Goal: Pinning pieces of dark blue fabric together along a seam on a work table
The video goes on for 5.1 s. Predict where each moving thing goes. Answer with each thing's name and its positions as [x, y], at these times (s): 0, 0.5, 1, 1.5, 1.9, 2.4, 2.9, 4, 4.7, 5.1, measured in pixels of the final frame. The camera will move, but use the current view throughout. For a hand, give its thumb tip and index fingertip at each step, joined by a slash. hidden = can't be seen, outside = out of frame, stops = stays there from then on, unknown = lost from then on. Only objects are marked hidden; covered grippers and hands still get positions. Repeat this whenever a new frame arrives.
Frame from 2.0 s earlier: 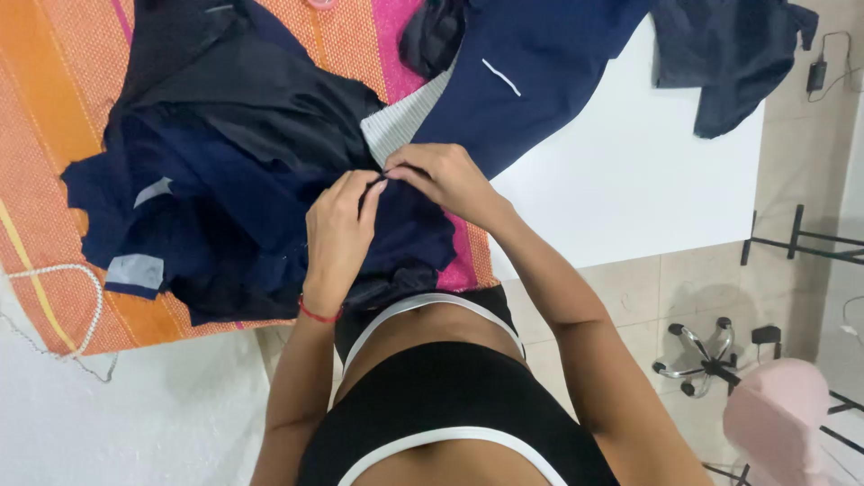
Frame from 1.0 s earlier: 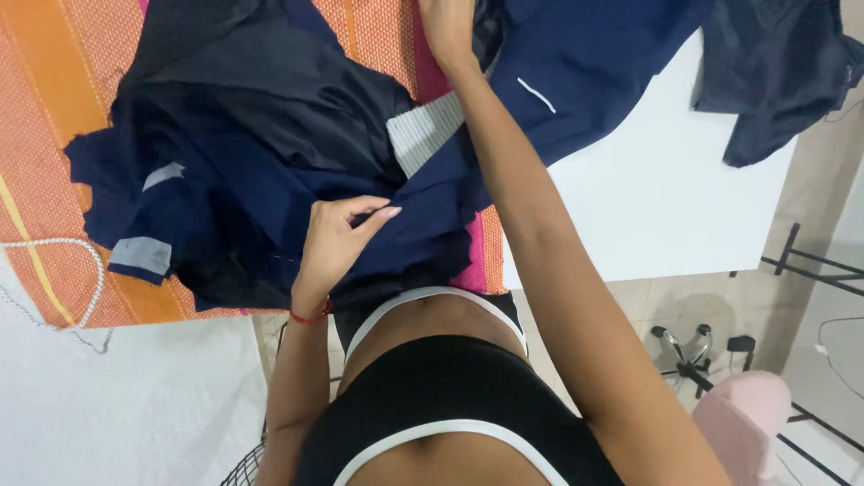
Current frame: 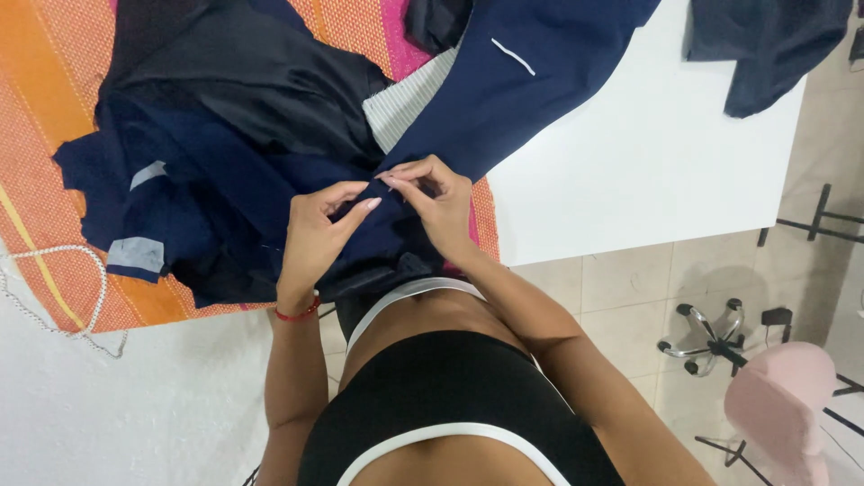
navy jacket with dark lining: [331, 155] [329, 154] [329, 149] [332, 149] [331, 151] [330, 152] [333, 152] [337, 139] [327, 127] [325, 128]
left hand: [377, 200]/[376, 186] [370, 195]/[368, 185] [368, 191]/[364, 174] [373, 193]/[372, 181] [370, 191]/[381, 187] [362, 188]/[376, 185] [360, 187]/[373, 175] [399, 153]/[387, 155] [385, 150]/[381, 153] [381, 150]/[379, 152]
right hand: [385, 180]/[392, 177] [386, 191]/[391, 187] [382, 185]/[387, 181] [390, 175]/[391, 171] [384, 179]/[385, 175] [407, 181]/[414, 164] [402, 143]/[394, 121] [405, 144]/[407, 138] outside outside

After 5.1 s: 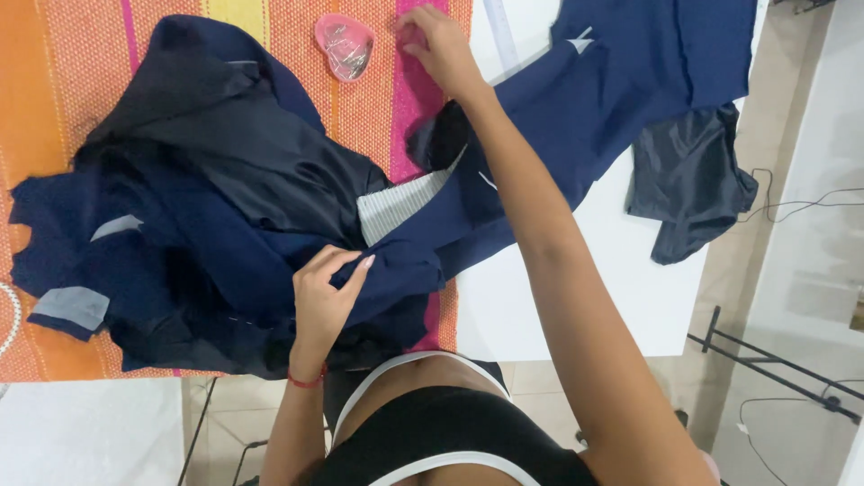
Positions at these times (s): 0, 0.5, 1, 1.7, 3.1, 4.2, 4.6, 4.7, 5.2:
navy jacket with dark lining: [321, 229] [323, 232] [318, 231] [318, 227] [322, 247] stops
small bunch of metal pins: hidden hidden [348, 55] [403, 64] [408, 105] hidden hidden hidden hidden
sewing pin: hidden hidden hidden hidden [386, 271] [393, 257] [391, 248] [401, 250] [365, 261]
left hand: [370, 259]/[367, 259] [371, 257]/[369, 259] [369, 257]/[367, 258] [370, 253]/[366, 255] [371, 280]/[368, 267] [368, 274]/[362, 268] [356, 263]/[353, 263] stops
right hand: [405, 43]/[401, 34] [341, 36]/[340, 37] [357, 41]/[353, 38] [397, 58]/[405, 60] [394, 271]/[401, 264] [394, 258]/[397, 250] [390, 248]/[394, 242] [390, 258]/[397, 254] [374, 256]/[374, 254]

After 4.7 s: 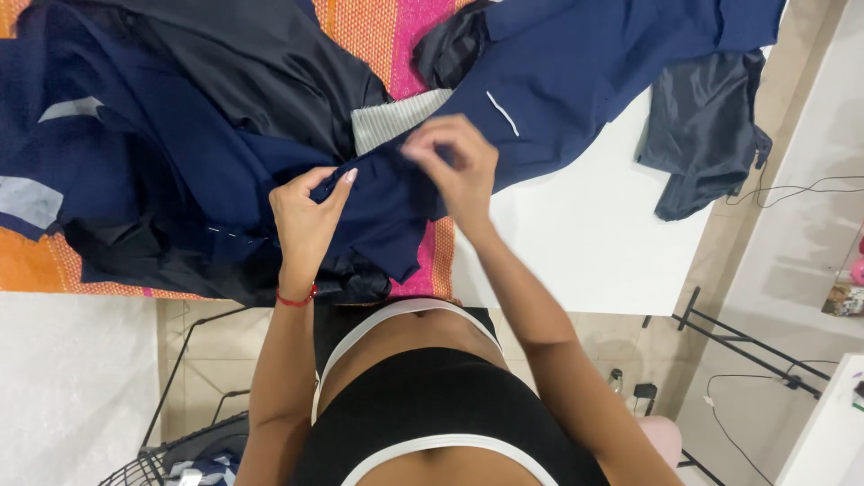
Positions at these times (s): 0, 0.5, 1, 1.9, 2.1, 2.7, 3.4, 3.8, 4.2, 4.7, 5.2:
sewing pin: [405, 149] [363, 167] [366, 165] [369, 166] [377, 168] [376, 167] hidden hidden hidden hidden hidden
left hand: [350, 170]/[347, 173] [349, 170]/[350, 171] [351, 173]/[351, 173] [354, 175]/[365, 172] [355, 174]/[366, 171] [354, 177]/[364, 172] [356, 172]/[366, 168] [398, 185]/[391, 169] [382, 163]/[383, 158] [407, 159]/[392, 148] [403, 160]/[394, 160]
right hand: [393, 158]/[400, 155] [372, 164]/[372, 161] [370, 163]/[374, 161] [378, 169]/[377, 162] [388, 169]/[386, 156] [539, 155]/[504, 167] [429, 181]/[432, 183] [424, 191]/[419, 185] [417, 148]/[420, 122] [413, 147]/[413, 137] [412, 157]/[408, 143]

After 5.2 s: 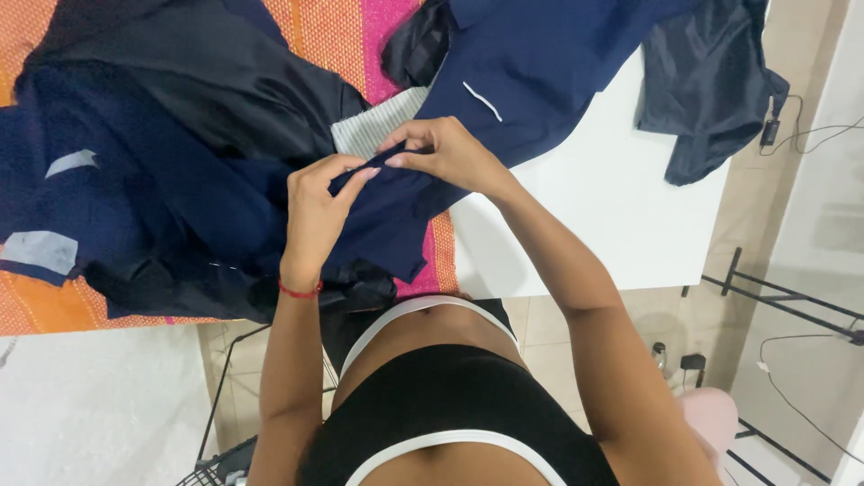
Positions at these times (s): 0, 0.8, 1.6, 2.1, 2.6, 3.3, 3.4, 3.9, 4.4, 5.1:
left hand: [378, 168]/[370, 169] [363, 165]/[358, 166] [361, 162]/[358, 162] [362, 163]/[358, 165] [362, 169]/[358, 166] [357, 162]/[358, 162] [355, 162]/[358, 161] [354, 165]/[355, 165] [357, 164]/[357, 164] [354, 170]/[349, 161]
right hand: [391, 163]/[386, 150] outside outside outside outside [376, 159]/[383, 161] [377, 157]/[383, 160] [376, 154]/[382, 155] [374, 153]/[380, 154] [368, 157]/[374, 156]

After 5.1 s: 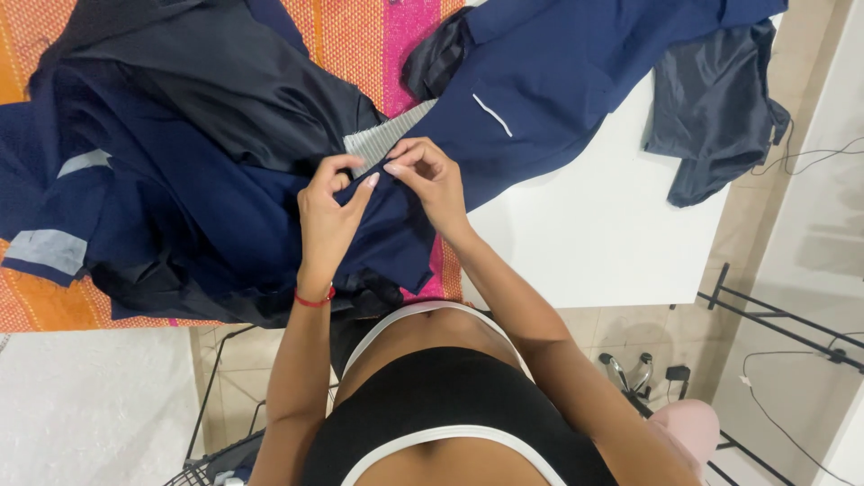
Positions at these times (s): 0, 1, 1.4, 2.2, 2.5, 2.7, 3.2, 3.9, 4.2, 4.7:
navy jacket with dark lining: [308, 167] [311, 172] [331, 173] [360, 184] [366, 260] [327, 216] [314, 206] [378, 248] [371, 210] [350, 217]
sewing pin: [383, 166] [400, 159] [400, 159] hidden hidden hidden hidden hidden hidden hidden
left hand: [371, 178]/[366, 169] [365, 170]/[378, 171] [395, 155]/[393, 160] [353, 114]/[359, 120] [322, 214]/[333, 229] [308, 255]/[322, 257] [359, 247]/[360, 239] [342, 250]/[344, 242] [380, 180]/[381, 176] [401, 245]/[411, 243]
right hand: [386, 166]/[392, 166] [452, 162]/[453, 154] [433, 222]/[461, 195] [475, 227]/[467, 231] [629, 243]/[652, 216] [467, 128]/[475, 99] [419, 91]/[415, 67] [633, 351]/[638, 344] [537, 220]/[542, 218] [565, 261]/[563, 254]

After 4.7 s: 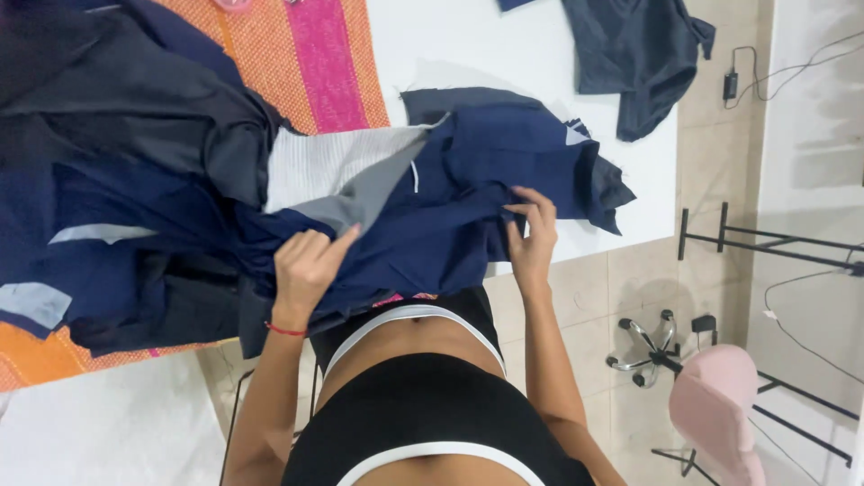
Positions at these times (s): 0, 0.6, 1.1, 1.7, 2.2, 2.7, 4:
navy jacket with dark lining: [290, 216] [281, 212] [290, 194] [261, 225] [255, 226] [259, 215] [265, 214]
left hand: [345, 233]/[355, 229] [324, 175]/[296, 156] [310, 158]/[277, 114] [289, 245]/[284, 218] [332, 240]/[303, 231] [274, 242]/[287, 231] [331, 230]/[333, 215]
right hand: [514, 218]/[507, 210] [306, 161]/[309, 146] [321, 144]/[298, 136] [348, 200]/[341, 196] [353, 196]/[351, 189] [363, 205]/[358, 203] [341, 218]/[339, 212]

